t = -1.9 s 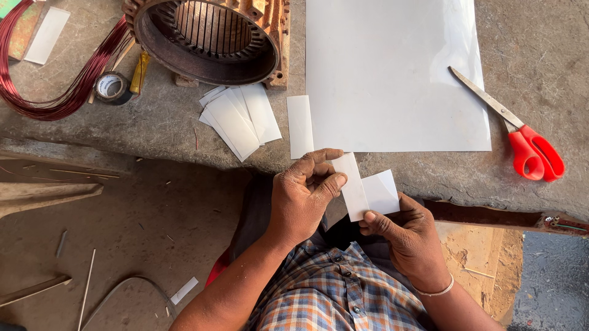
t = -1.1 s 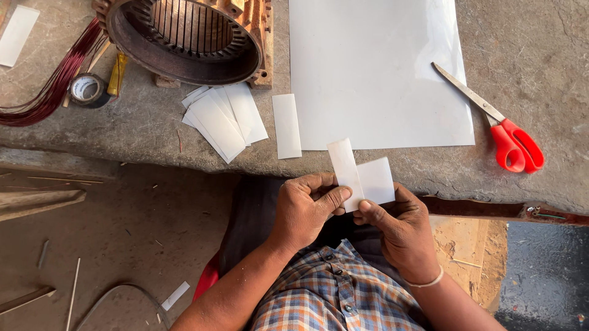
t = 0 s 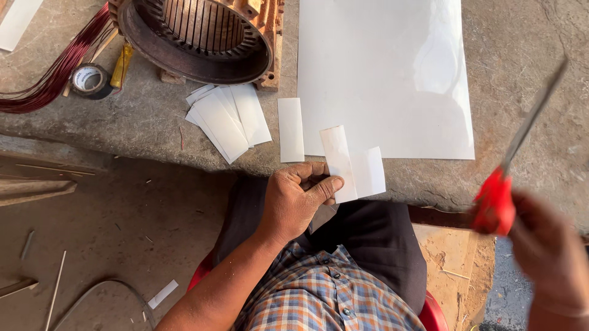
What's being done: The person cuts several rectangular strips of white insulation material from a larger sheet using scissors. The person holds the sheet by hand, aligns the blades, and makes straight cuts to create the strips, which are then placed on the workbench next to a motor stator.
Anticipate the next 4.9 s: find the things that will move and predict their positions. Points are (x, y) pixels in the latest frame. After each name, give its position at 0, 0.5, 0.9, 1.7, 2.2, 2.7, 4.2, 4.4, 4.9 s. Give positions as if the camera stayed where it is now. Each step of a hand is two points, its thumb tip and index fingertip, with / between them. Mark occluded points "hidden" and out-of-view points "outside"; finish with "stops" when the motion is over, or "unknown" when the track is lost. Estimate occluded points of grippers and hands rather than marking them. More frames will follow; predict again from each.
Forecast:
red-handled scissors: (505, 167) (399, 260) (374, 245) (361, 239) (361, 238) (365, 232) (366, 227) (370, 225) (501, 140)
white insulation strip: (339, 165) (338, 159) (342, 160) (341, 159) (342, 160) (351, 168) (356, 182) (354, 180) (345, 174)
thin white insulation piece: (362, 172) (362, 167) (362, 169) (361, 170) (362, 171) (368, 178) hidden hidden (358, 189)
left hand: (340, 181)/(338, 179) (339, 176)/(337, 175) (341, 177)/(341, 177) (340, 177)/(340, 163) (340, 176)/(341, 162) (348, 184)/(350, 167) (349, 194)/(351, 180) (348, 193)/(350, 177) (342, 189)/(344, 166)
right hand: (499, 215)/(490, 194) (419, 308)/(404, 278) (384, 292)/(376, 267) (369, 284)/(362, 263) (365, 285)/(360, 265) (370, 274)/(360, 258) (366, 267)/(356, 258) (371, 267)/(362, 257) (526, 185)/(530, 172)

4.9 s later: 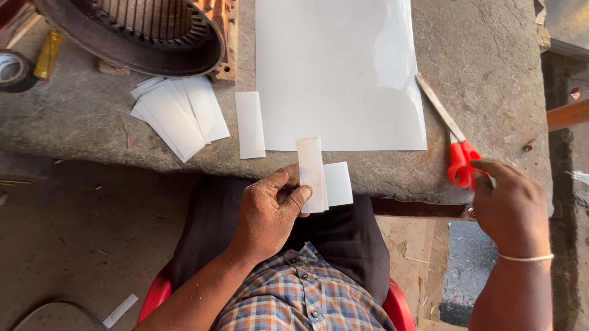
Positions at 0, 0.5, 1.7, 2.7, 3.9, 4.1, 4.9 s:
red-handled scissors: (456, 134) (459, 132) (465, 130) (348, 227) (348, 231) (351, 228) (351, 235)
white insulation strip: (311, 175) (318, 182) (312, 128) stops
thin white insulation piece: (325, 188) hidden (340, 169) (336, 135) (349, 157) (350, 170) (350, 190)
left hand: (309, 190)/(311, 166) (315, 196)/(318, 174) (333, 193)/(322, 136) (340, 169)/(340, 133) (347, 179)/(337, 181) (350, 189)/(341, 184) (350, 195)/(346, 189)
right hand: (479, 176)/(482, 163) (359, 214)/(368, 193) (468, 170)/(486, 155) (347, 271)/(337, 252) (348, 271)/(337, 257) (352, 270)/(341, 255) (346, 273)/(338, 260)

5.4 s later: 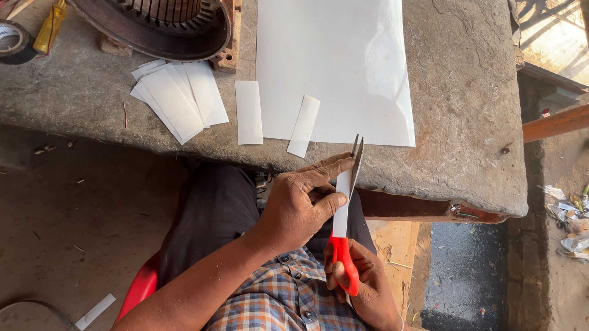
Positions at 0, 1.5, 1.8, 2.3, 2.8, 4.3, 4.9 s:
thin white insulation piece: (342, 195) (348, 131) (350, 131) (350, 134) (353, 137) (74, 87) (115, 65)
left hand: (344, 200)/(350, 162) (350, 159)/(356, 129) (354, 160)/(358, 124) (353, 162)/(360, 124) (355, 165)/(361, 131) (81, 102)/(30, 49) (118, 57)/(103, 28)
right hand: (336, 262)/(327, 253) (346, 267)/(332, 248) (345, 257)/(333, 243) (347, 254)/(333, 244) (344, 256)/(334, 250) (326, 177)/(319, 141) (322, 160)/(321, 125)

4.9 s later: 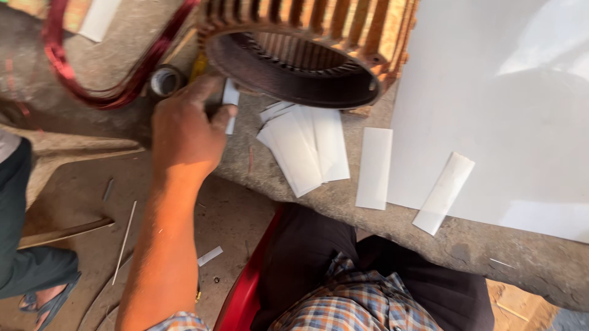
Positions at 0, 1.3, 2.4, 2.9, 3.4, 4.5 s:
large white insulation sheet: (506, 106) (506, 106) (506, 106) (540, 117) (523, 155) (495, 183)
white insulation strip: (444, 193) hidden (389, 195) (406, 269) (430, 263) (331, 248)
white insulation strip: (374, 168) (246, 171) (238, 118) stops
left hand: (234, 106)/(222, 78) (248, 168)/(250, 151) (346, 229)/(354, 211) (381, 282)/(375, 268) (416, 257)/(412, 242) (338, 220)/(343, 214)
right hand: (439, 227)/(448, 180) (424, 229)/(426, 207) (385, 251)/(373, 223) (495, 277)/(570, 211) (465, 304)/(481, 280) outside

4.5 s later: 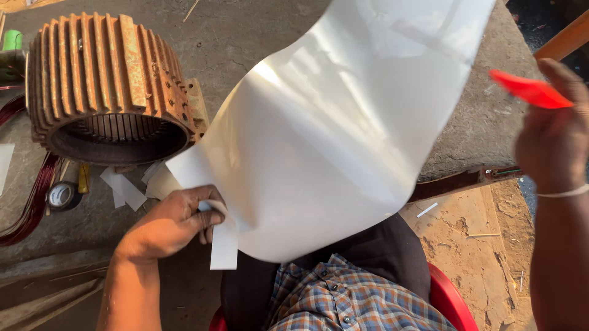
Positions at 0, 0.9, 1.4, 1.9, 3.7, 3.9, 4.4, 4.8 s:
red-handled scissors: (488, 72) (413, 75) (414, 72) (414, 72) (414, 72) (414, 72) (443, 77) (423, 315)
large white insulation sheet: (336, 133) (395, 123) (392, 122) (381, 125) (376, 127) (374, 126) (375, 124) (392, 117)
white insulation strip: (224, 237) (243, 150) (255, 146) (279, 203) (310, 213) stops
left hand: (225, 214)/(231, 210) (231, 133)/(243, 120) (245, 150)/(246, 148) (286, 224)/(270, 208) (298, 219)/(305, 238) stops
right hand: (544, 93)/(543, 71) (473, 97)/(472, 82) (341, 178)/(340, 137) (391, 134)/(389, 113) (484, 86)/(486, 70) (477, 87)/(477, 66) (481, 116)/(488, 107) outside

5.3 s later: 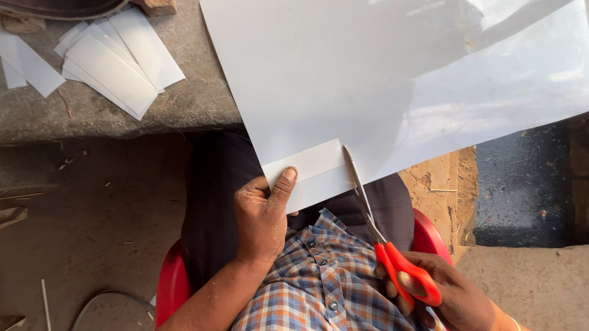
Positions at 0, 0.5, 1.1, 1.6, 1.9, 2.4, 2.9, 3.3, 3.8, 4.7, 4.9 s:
red-handled scissors: (373, 227) (367, 223) (365, 221) (365, 225) (366, 216) (369, 211) (367, 213) (353, 201) (340, 202) (355, 227) (359, 227)
large white insulation sheet: (405, 60) (399, 60) (399, 60) (397, 60) (396, 61) (404, 67) (403, 67) (390, 70) (389, 61) (389, 98) (392, 99)
white insulation strip: (304, 164) (303, 164) (302, 164) (300, 164) (301, 166) (301, 169) (300, 168) (301, 174) (302, 180) (289, 143) (292, 142)
left hand: (289, 173)/(297, 195) (289, 175)/(297, 196) (289, 175)/(294, 201) (287, 175)/(292, 199) (287, 178)/(288, 209) (288, 180)/(291, 209) (285, 180)/(290, 205) (287, 185)/(295, 208) (288, 188)/(297, 212) (275, 150)/(280, 172) (278, 151)/(283, 169)
right hand: (402, 268)/(384, 265) (394, 266)/(378, 258) (390, 266)/(373, 253) (383, 271)/(371, 266) (386, 260)/(369, 252) (385, 251)/(367, 256) (379, 254)/(367, 259) (379, 239)/(363, 243) (374, 234)/(360, 239) (390, 258)/(385, 259) (393, 255)/(388, 258)

